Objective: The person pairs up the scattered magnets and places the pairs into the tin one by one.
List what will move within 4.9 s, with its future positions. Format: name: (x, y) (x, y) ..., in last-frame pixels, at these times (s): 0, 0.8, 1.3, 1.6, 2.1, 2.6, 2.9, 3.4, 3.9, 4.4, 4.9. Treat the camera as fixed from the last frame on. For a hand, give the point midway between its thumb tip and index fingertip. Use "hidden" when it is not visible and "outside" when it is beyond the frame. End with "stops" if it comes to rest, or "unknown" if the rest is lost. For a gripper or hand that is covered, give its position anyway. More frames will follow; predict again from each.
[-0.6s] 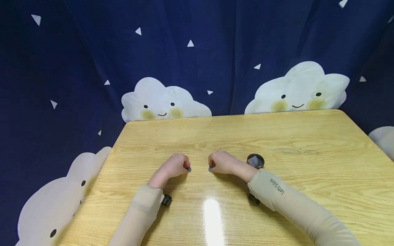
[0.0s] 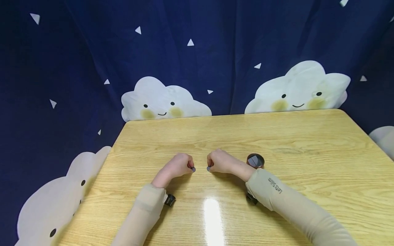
small dark round magnet: (193, 169) (198, 170) (199, 170) (200, 170) (201, 169) (202, 170) stops
left hand: (195, 170) (199, 171) (200, 171) (201, 171) (202, 171) (203, 171) (203, 171) (203, 169) (205, 169) (210, 169) (210, 171)
right hand: (211, 169) (210, 169) (210, 169) (209, 169) (209, 170) (209, 170) (209, 169) (211, 170) (215, 167) (221, 161) (230, 156)

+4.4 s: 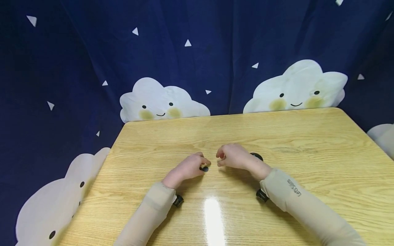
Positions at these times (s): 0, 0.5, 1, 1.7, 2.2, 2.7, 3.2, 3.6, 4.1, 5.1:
small dark round magnet: (202, 168) (203, 168) (203, 169) (204, 170) (203, 169) (204, 169) (207, 171) (209, 169) (216, 165) (231, 160)
small dark round magnet: (206, 169) (206, 169) (206, 171) (207, 172) (207, 172) (206, 171) (210, 173) (212, 171) (218, 167) (235, 157)
left hand: (209, 169) (209, 171) (209, 172) (210, 172) (208, 171) (208, 172) (209, 172) (211, 169) (219, 167) (237, 157)
right hand: (219, 161) (228, 156) (238, 156) (249, 160) (253, 161) stops

